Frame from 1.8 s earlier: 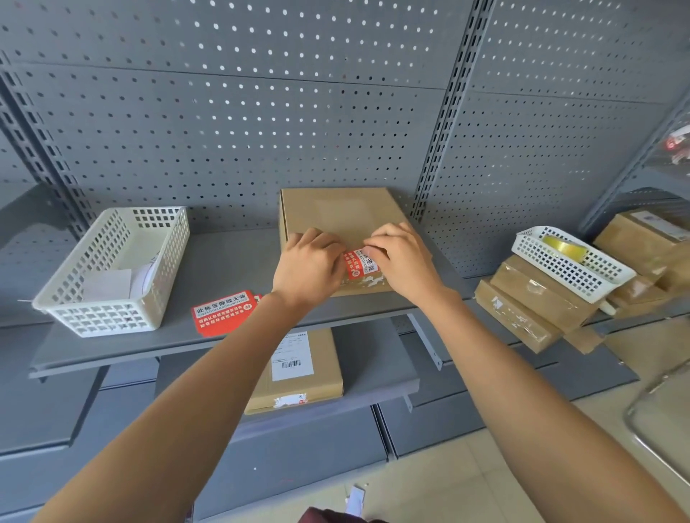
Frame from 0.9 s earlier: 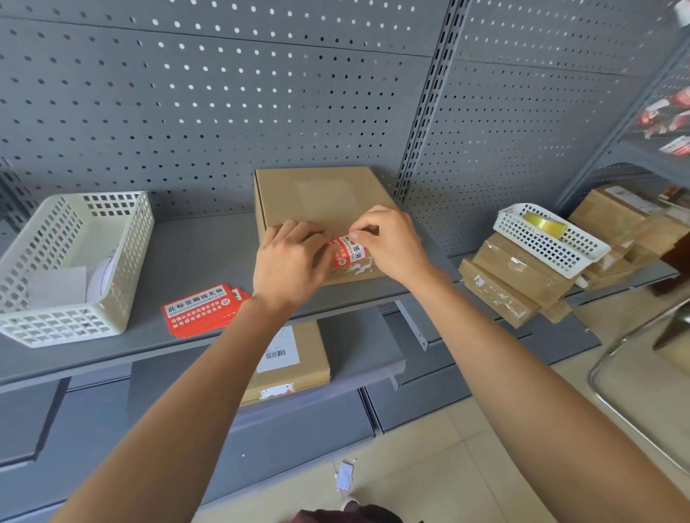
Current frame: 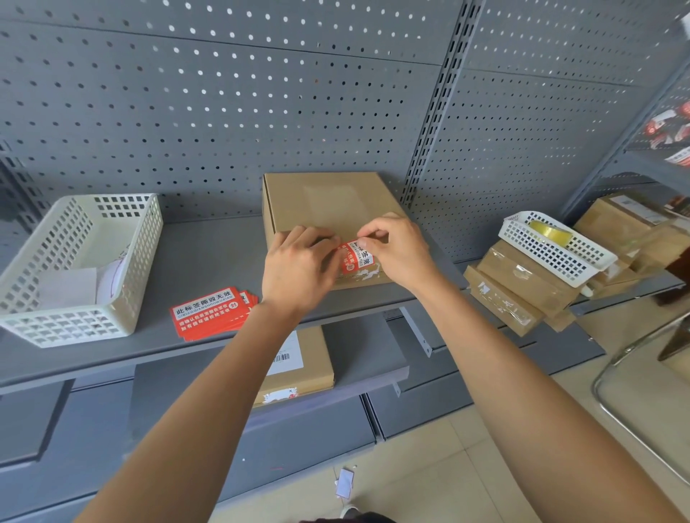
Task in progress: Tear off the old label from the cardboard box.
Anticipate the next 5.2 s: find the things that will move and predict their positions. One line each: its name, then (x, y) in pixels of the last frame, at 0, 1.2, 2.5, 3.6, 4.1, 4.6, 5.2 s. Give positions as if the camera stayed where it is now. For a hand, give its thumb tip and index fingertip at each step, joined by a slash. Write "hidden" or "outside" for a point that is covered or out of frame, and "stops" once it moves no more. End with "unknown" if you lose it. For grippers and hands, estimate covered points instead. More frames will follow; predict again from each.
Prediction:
right hand: (362, 242)/(359, 239) (363, 242)/(360, 243) (390, 223)/(374, 235) (378, 238)/(375, 247) (358, 239)/(353, 231) (358, 239)/(356, 241) (358, 235)/(357, 244)

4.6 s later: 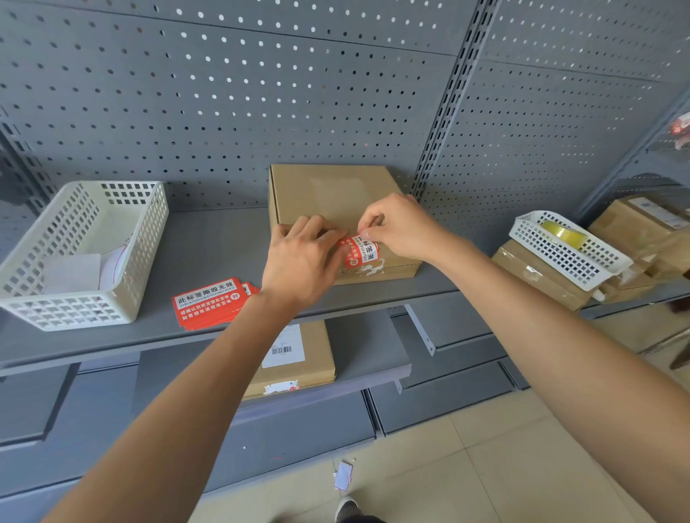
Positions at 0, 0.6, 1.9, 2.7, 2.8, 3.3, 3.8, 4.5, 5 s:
left hand: (343, 244)/(339, 234) (342, 247)/(338, 234) (354, 258)/(340, 238) (351, 254)/(339, 238) (352, 254)/(339, 239) (354, 259)/(340, 241) (354, 260)/(341, 239) (353, 261)/(340, 238) (349, 263)/(338, 239)
right hand: (363, 234)/(361, 236) (363, 230)/(362, 239) (363, 235)/(362, 242) (362, 237)/(360, 238) (362, 236)/(361, 241) (365, 240)/(366, 244) (375, 253)/(369, 236) (364, 250)/(362, 248) (368, 249)/(367, 254)

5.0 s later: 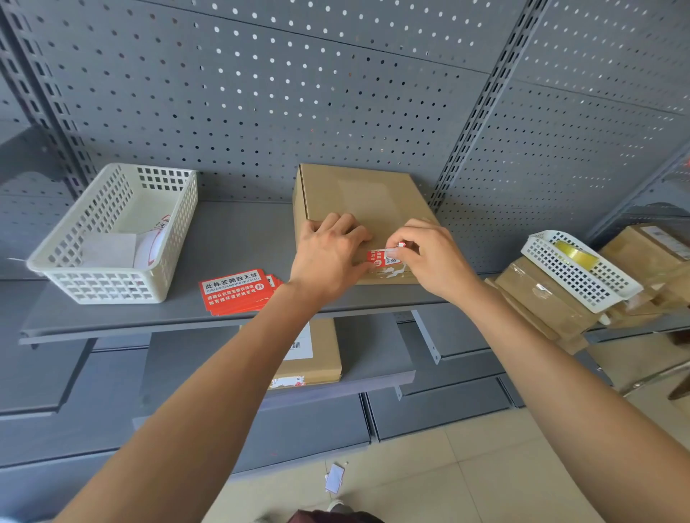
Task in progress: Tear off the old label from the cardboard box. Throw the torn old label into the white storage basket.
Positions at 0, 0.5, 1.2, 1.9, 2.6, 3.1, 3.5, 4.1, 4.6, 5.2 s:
small worn red and white label: (384, 257) (386, 261) (386, 268) (386, 273) (390, 277) (423, 279) (450, 247) (453, 228) (485, 207) (484, 197)
left hand: (372, 264)/(363, 240) (362, 269)/(361, 240) (362, 270)/(361, 239) (361, 270)/(361, 237) (362, 272)/(363, 237) (373, 264)/(368, 231) (431, 261)/(435, 225) (436, 237)/(450, 221) (478, 197)/(486, 200) (452, 187)/(439, 186)
right hand: (392, 252)/(391, 257) (402, 263)/(396, 261) (406, 270)/(397, 267) (405, 279)/(397, 275) (411, 282)/(402, 281) (439, 284)/(435, 276) (452, 256)/(450, 248) (465, 232)/(456, 203) (489, 201)/(487, 197) (490, 190)/(511, 180)

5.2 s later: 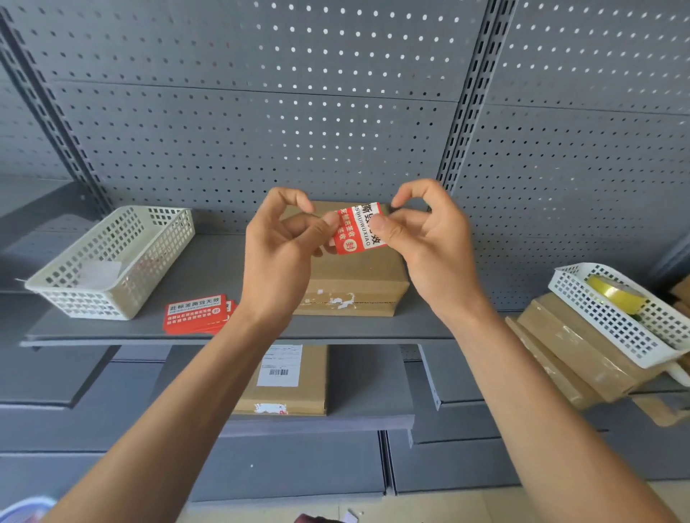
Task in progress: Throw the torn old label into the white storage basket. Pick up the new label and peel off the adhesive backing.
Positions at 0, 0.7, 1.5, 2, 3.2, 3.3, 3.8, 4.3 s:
small worn red and white label: (358, 228) (287, 205) (82, 199) (104, 259) (93, 281) stops
left hand: (333, 218)/(311, 218) (280, 203)/(281, 197) (42, 195)/(49, 192) (77, 257)/(81, 251) (164, 308)/(177, 304) (172, 319)/(179, 309) (178, 345)/(177, 326) (163, 322)/(165, 313)
right hand: (373, 220)/(394, 209) (301, 203)/(303, 201) (89, 196)/(83, 192) (107, 254)/(94, 247) (198, 314)/(195, 299) (197, 323)/(196, 302) (198, 324)/(203, 322) (197, 315)/(210, 301)

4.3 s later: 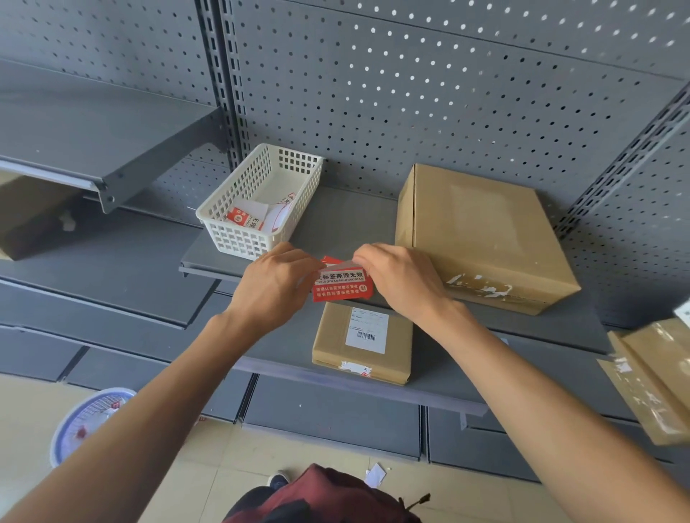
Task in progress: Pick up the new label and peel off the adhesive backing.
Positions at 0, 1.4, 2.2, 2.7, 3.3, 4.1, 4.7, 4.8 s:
red and white label sticker: (343, 283) (497, 219) (502, 200) (505, 209) (503, 218) (572, 235) (593, 235) (585, 231)
left hand: (314, 275)/(315, 266) (471, 204)/(461, 187) (474, 197)/(468, 213) (478, 206)/(480, 222) (475, 215)/(473, 220) (550, 237)/(561, 243) (558, 248)/(563, 251) (556, 244)/(562, 252)
right hand: (352, 276)/(363, 263) (536, 214)/(521, 212) (544, 229)/(536, 226) (547, 239)/(536, 236) (545, 248)/(533, 249) (564, 245)/(554, 249) (579, 261)/(573, 263) (579, 261)/(574, 264)

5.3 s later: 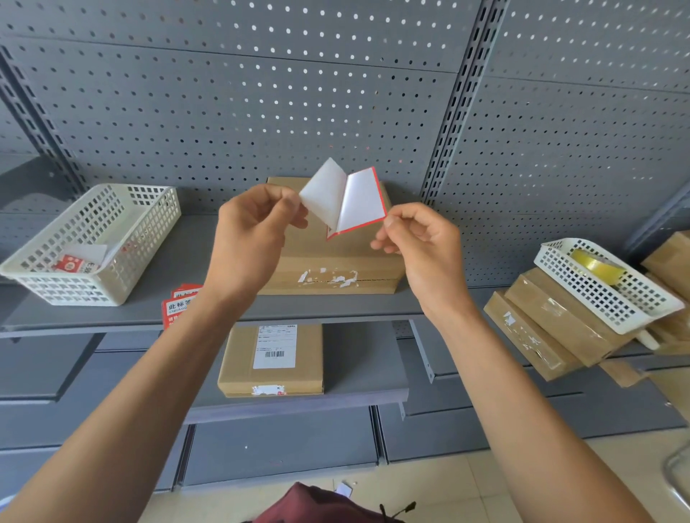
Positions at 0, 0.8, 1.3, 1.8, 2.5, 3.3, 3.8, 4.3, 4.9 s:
red and white label sticker: (325, 192) (266, 177) (193, 174) outside outside (35, 177) (78, 180) (117, 171) (164, 173)
white backing paper with red border: (361, 201) (381, 182) (335, 164) (112, 151) (64, 252) hidden hidden hidden (16, 245)
left hand: (289, 197)/(302, 210) (228, 178)/(244, 187) (164, 174)/(176, 183) outside outside (11, 182)/(6, 187) (55, 180)/(51, 187) (77, 183)/(75, 187) (133, 190)/(125, 194)
right hand: (389, 222)/(384, 225) (420, 203)/(414, 205) (366, 184)/(359, 185) (162, 165)/(148, 166) (108, 228)/(104, 240) (90, 237)/(102, 191) (116, 236)/(143, 205) (162, 207)/(176, 199) (217, 191)/(218, 187)

